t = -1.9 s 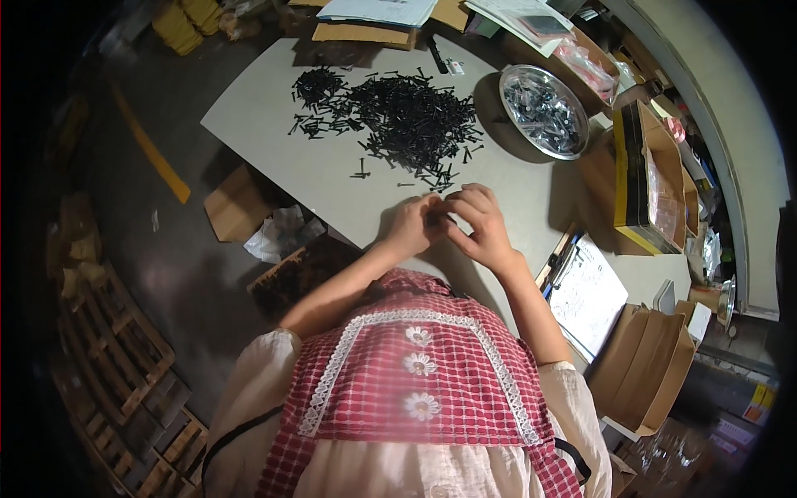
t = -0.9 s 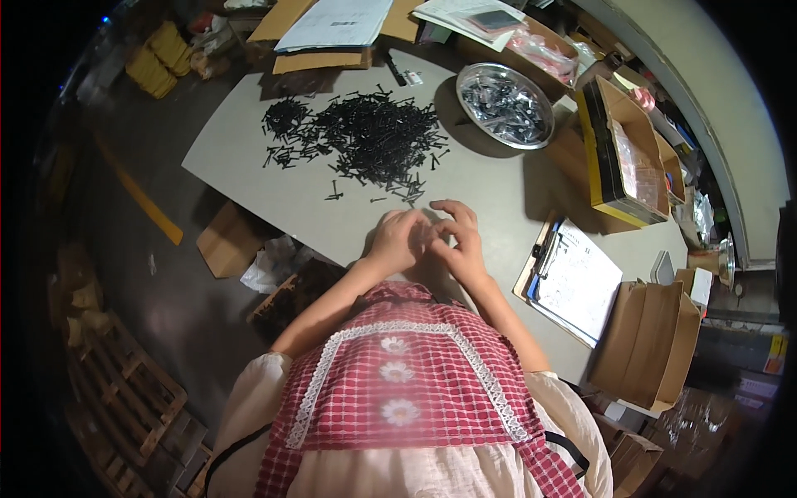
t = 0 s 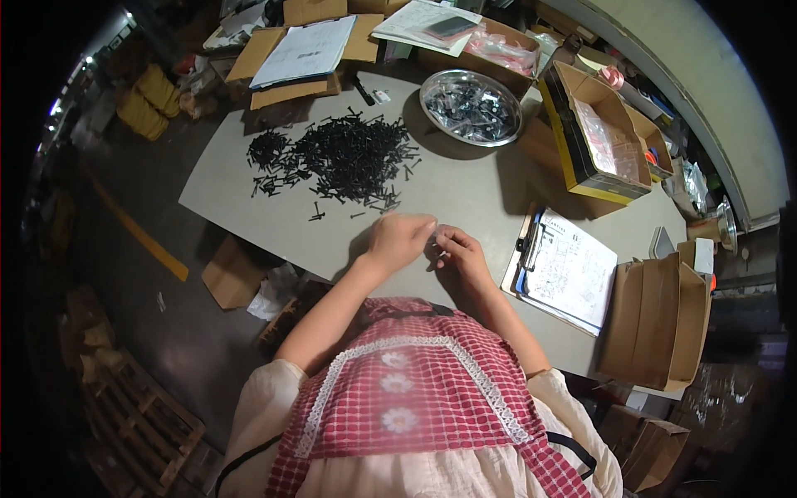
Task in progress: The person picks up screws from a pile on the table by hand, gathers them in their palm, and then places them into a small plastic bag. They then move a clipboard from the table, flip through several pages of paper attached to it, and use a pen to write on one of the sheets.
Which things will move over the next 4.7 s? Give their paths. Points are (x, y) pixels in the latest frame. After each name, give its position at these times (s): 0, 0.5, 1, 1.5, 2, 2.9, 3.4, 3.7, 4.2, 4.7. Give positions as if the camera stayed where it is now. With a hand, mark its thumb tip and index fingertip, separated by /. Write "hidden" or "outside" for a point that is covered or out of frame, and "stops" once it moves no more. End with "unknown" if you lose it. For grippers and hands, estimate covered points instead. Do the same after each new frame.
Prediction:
small clear plastic bag: (435, 242) (430, 224) (397, 254) (404, 246) (406, 253) (405, 255) (408, 254) stops
handful of black screws: (436, 251) (433, 239) (430, 236) (433, 241) (426, 243) (425, 245) (431, 239) (435, 241) stops
left hand: (432, 226)/(432, 222) (415, 219)/(415, 211) (413, 257)/(400, 252) (425, 262)/(418, 244) (428, 260)/(419, 252) (420, 261)/(413, 252) (427, 260)/(418, 257) stops
right hand: (441, 238)/(432, 234) (451, 222)/(446, 223) (449, 238)/(440, 217) (452, 237)/(459, 227) (437, 241)/(436, 221) (428, 234)/(428, 222) (435, 251)/(436, 230) (452, 235)/(451, 232) (457, 242)/(468, 235) (449, 233)/(451, 227)

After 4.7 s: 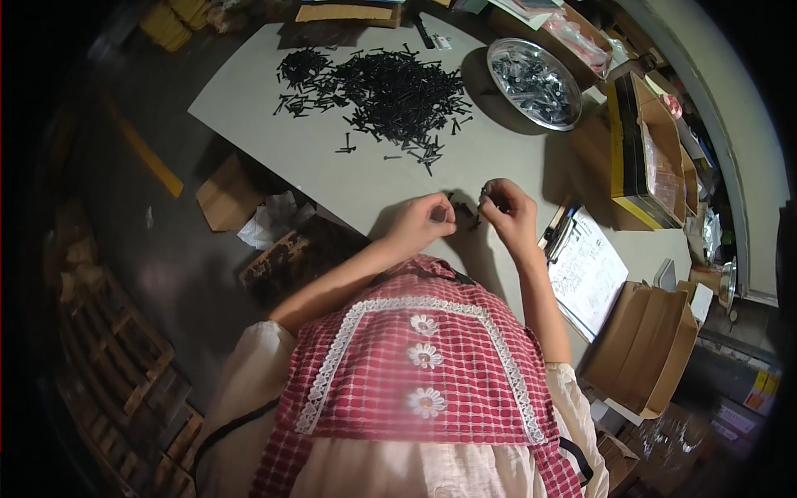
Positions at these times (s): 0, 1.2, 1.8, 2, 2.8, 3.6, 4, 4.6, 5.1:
handful of black screws: (470, 212) (466, 209) (463, 208) (464, 211) (459, 204) (433, 215) (434, 215) (434, 213) (426, 209)
right hand: (484, 201)/(487, 195) (489, 216)/(498, 197) (481, 228)/(479, 209) (483, 239)/(482, 224) (467, 215)/(471, 201) (500, 206)/(503, 200) (498, 212)/(508, 197) (470, 215)/(476, 209) (460, 212)/(458, 194)

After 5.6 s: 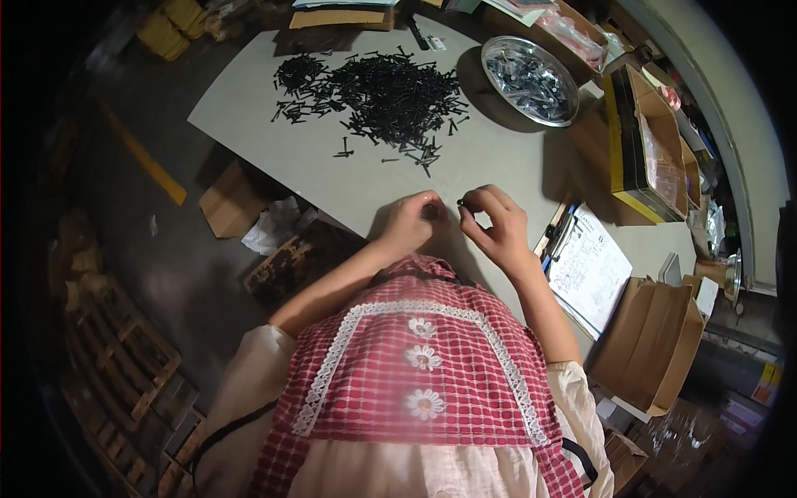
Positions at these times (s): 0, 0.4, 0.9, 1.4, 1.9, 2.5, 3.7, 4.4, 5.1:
small clear plastic bag: (431, 212) (431, 213) (430, 211) (431, 215) (426, 214) (430, 214) (447, 214) (442, 215) hidden
handful of black screws: (431, 213) (430, 214) (430, 213) (431, 215) (427, 216) (430, 214) (446, 222) hidden hidden
left hand: (447, 220)/(443, 214) (446, 217)/(442, 208) (436, 222)/(439, 202) (448, 224)/(442, 218) (445, 221)/(441, 213) (448, 221)/(442, 214) (435, 211)/(438, 209) (431, 210)/(430, 212) (416, 188)/(419, 183)
right hand: (464, 216)/(468, 205) (454, 225)/(447, 206) (446, 195)/(444, 183) (447, 182)/(451, 173) (446, 206)/(450, 196) (468, 167)/(474, 164) (461, 223)/(465, 217) (448, 227)/(453, 219) (655, 118)/(661, 122)

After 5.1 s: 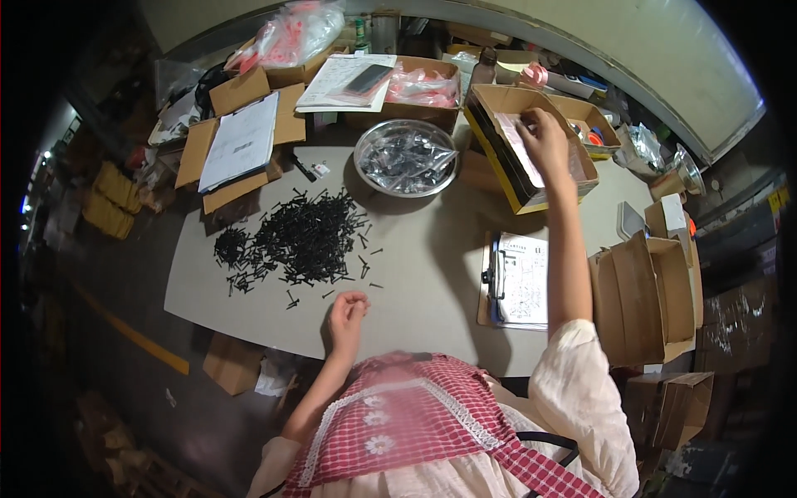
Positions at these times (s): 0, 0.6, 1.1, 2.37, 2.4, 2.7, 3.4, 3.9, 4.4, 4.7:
small clear plastic bag: hidden (552, 155) (433, 265) (416, 307) (417, 307) (424, 313) (409, 313) (408, 310) (405, 312) (399, 318)
left hand: (360, 303)/(361, 297) (374, 304)/(370, 290) (434, 288)/(424, 260) (413, 306)/(409, 301) (413, 307)/(408, 304) (422, 310)/(422, 317) (407, 306)/(401, 310) (402, 303)/(404, 303) (398, 307)/(401, 307) (393, 309)/(396, 311)
right hand: (516, 120)/(525, 118) (550, 148)/(549, 148) (432, 276)/(434, 262) (419, 315)/(426, 315) (417, 316)/(425, 317) (419, 320)/(427, 322) (409, 320)/(414, 308) (412, 309)/(413, 304) (412, 312)/(410, 305) (405, 320)/(404, 310)

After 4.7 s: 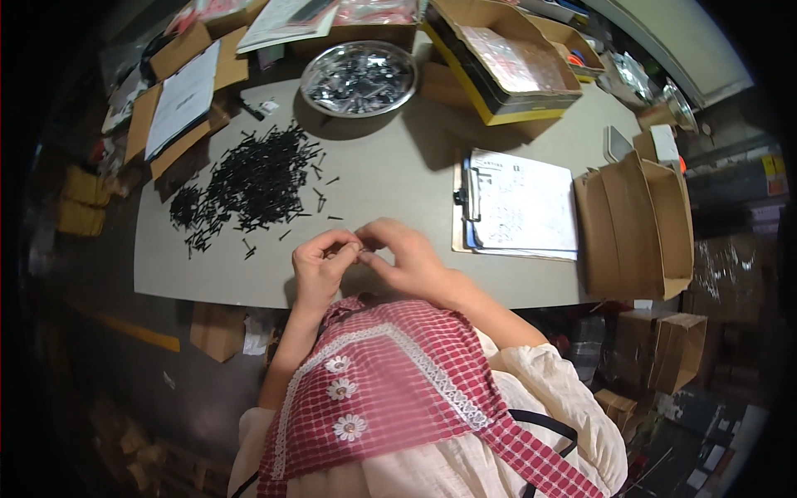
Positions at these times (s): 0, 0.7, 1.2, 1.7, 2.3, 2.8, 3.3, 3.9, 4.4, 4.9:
small clear plastic bag: (360, 251) (366, 253) (366, 245) (354, 247) (341, 252) (329, 254) (319, 256) stops
handful of black screws: hidden hidden hidden hidden hidden hidden (345, 212) (328, 203) (326, 192) (312, 245)
left hand: (353, 243)/(357, 245) (363, 252)/(362, 259) (359, 252)/(358, 258) (337, 231)/(350, 238) (310, 246)/(296, 226) (338, 265)/(340, 256) (334, 251)/(319, 240) (329, 243)/(320, 244) (330, 242)/(320, 244) (324, 241)/(314, 241)
right hand: (367, 253)/(364, 242) (372, 255)/(380, 250) (383, 241)/(388, 231) (379, 263)/(372, 252) (382, 276)/(352, 259) (352, 290)/(338, 282) (347, 220)/(346, 204) (341, 214)/(336, 201) (340, 196)/(328, 193) (315, 253)/(306, 244)

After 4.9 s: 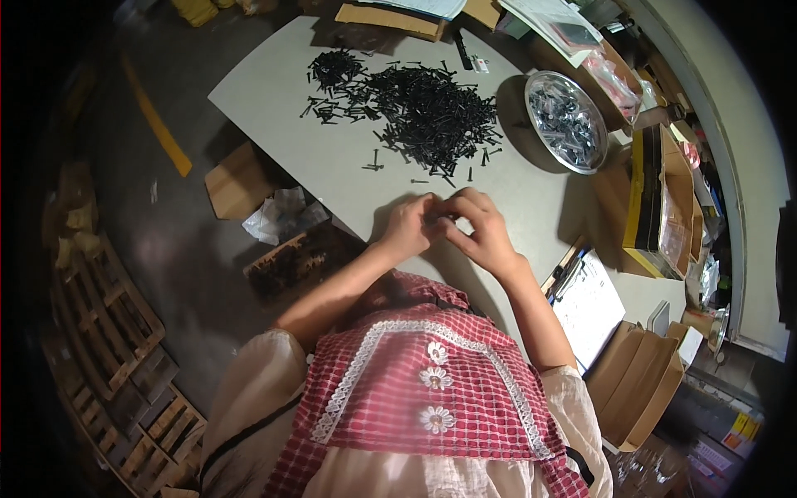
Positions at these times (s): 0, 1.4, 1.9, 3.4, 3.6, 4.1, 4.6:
handful of black screws: (448, 217) (430, 218) stops
right hand: (444, 224)/(444, 211) (489, 151)/(503, 146) (487, 208)/(486, 193) (466, 190)/(467, 178) (485, 204)/(484, 195) (453, 218)/(444, 200) (476, 195)/(484, 191)

